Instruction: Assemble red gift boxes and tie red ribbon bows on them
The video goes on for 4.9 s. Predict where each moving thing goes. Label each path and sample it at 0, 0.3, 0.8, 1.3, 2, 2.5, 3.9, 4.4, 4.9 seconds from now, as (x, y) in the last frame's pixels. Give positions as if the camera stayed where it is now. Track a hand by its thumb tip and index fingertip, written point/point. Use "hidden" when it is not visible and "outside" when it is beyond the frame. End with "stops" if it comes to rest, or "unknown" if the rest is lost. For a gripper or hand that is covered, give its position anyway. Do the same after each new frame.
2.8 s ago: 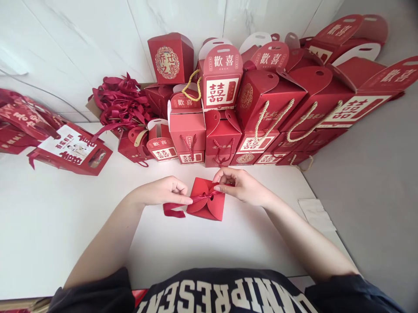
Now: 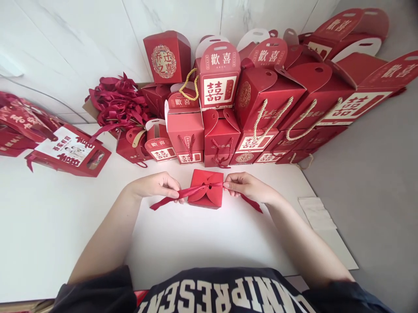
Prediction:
small red petal-top gift box: (206, 190) (204, 192) (201, 195) (200, 197) (202, 196) stops
red satin ribbon: (205, 187) (204, 188) (201, 194) (198, 193) (203, 189) stops
left hand: (181, 197)/(182, 204) (186, 194)/(184, 203) (201, 188)/(203, 190) (203, 190)/(199, 199) (206, 185)/(203, 188) (205, 183)/(199, 187) (196, 187)/(199, 190) (196, 183)/(187, 189) (194, 188)/(188, 193)
right hand: (224, 185)/(229, 192) (221, 187)/(224, 193) (226, 202)/(218, 201) (205, 193)/(196, 189) (212, 183)/(213, 187) (207, 187)/(210, 187) (208, 184)/(203, 181) (207, 188)/(205, 185) (215, 186)/(216, 188)

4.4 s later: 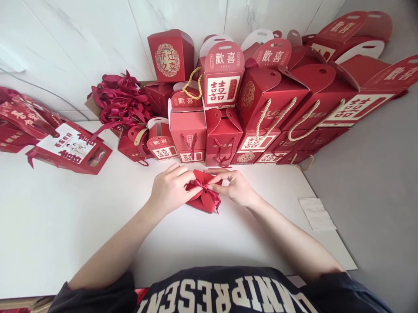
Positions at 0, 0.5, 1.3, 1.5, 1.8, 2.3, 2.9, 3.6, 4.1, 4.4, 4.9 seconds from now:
left hand: (197, 182)/(189, 188) (196, 186)/(189, 192) (187, 195)/(195, 200) (191, 198)/(197, 200) (192, 189)/(196, 187) (190, 185)/(202, 185) (190, 181)/(199, 180) (189, 177)/(194, 179) (189, 176)/(201, 174) (189, 176)/(203, 172) (192, 183)/(213, 181)
right hand: (208, 186)/(206, 184) (217, 185)/(218, 187) (220, 178)/(213, 173) (214, 183)/(216, 184) (214, 181)/(218, 188) (215, 181)/(218, 185) (215, 181)/(214, 188) (216, 177)/(215, 185) (216, 179)/(212, 186) (215, 181)/(214, 189) (216, 180)/(216, 187)

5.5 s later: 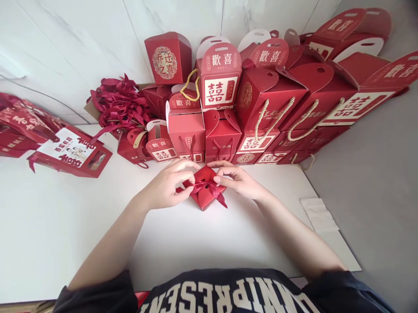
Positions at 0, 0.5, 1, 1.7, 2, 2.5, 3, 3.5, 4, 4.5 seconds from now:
small red petal-top gift box: (205, 189) (205, 188) (201, 189) (201, 191) (201, 192) (199, 195) (197, 192) (198, 194) stops
red satin ribbon: (206, 184) (204, 183) (201, 186) (203, 189) (203, 189) (202, 193) (186, 187) (196, 194) stops
left hand: (192, 186)/(191, 190) (196, 175)/(191, 186) (193, 174)/(196, 184) (195, 178)/(197, 187) (196, 177)/(198, 186) (197, 177)/(195, 190) (194, 175)/(204, 177) (200, 200)/(194, 193) (198, 205)/(202, 188) (197, 206)/(201, 190)
right hand: (215, 179)/(217, 186) (214, 177)/(217, 186) (212, 178)/(219, 187) (222, 196)/(234, 201) (224, 195)/(229, 208) (226, 211)/(236, 226) (181, 208)/(189, 198) (193, 239)/(189, 233) (210, 191)/(214, 200) (215, 190)/(220, 199)

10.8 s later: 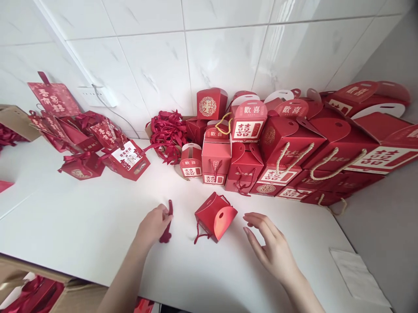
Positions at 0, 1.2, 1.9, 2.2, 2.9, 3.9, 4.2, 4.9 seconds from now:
red gift box with cord handles: (216, 217) (216, 217) (216, 217) (216, 217) (216, 217) (216, 217) (221, 223) (224, 202)
red satin ribbon: hidden (161, 151) hidden hidden (176, 180) stops
red satin ribbon: hidden hidden hidden hidden (253, 186) (260, 226) (258, 225) (252, 222)
left hand: (172, 217)/(167, 217) (173, 150)/(170, 156) unknown
right hand: (250, 232)/(245, 220) (251, 226)/(244, 223) (250, 227)/(245, 225) (249, 226)/(243, 225) (279, 176)/(278, 178) (215, 214)/(223, 206) (236, 206)/(231, 208) (234, 200)/(235, 197)

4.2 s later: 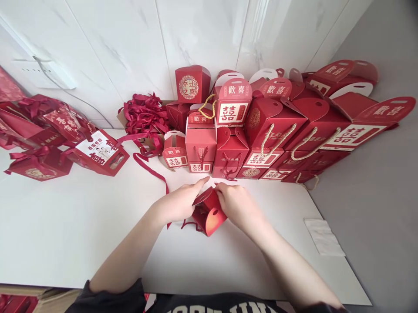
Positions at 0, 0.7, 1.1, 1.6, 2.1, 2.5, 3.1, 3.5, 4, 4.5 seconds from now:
red gift box with cord handles: (208, 211) (210, 190) (211, 189) (214, 188) (214, 187) (212, 187) (206, 209) (206, 197) (205, 194) (203, 191)
red satin ribbon: (244, 209) (238, 207) (234, 206) stops
left hand: (197, 207)/(210, 178) (196, 193)/(212, 169) (188, 188)/(205, 166) (190, 187)/(208, 164) (188, 188)/(207, 161) (187, 189)/(208, 162) (193, 194)/(208, 187) (192, 186)/(201, 187) (198, 189)/(207, 183) (195, 185)/(202, 172)
right hand: (222, 194)/(218, 195) (220, 187)/(221, 185) (232, 181)/(229, 184) (232, 179)/(229, 177) (235, 180)/(231, 176) (233, 181)/(228, 177) (210, 195)/(215, 195) (221, 189)/(215, 196) (201, 201)/(208, 182) (211, 189)/(214, 190)

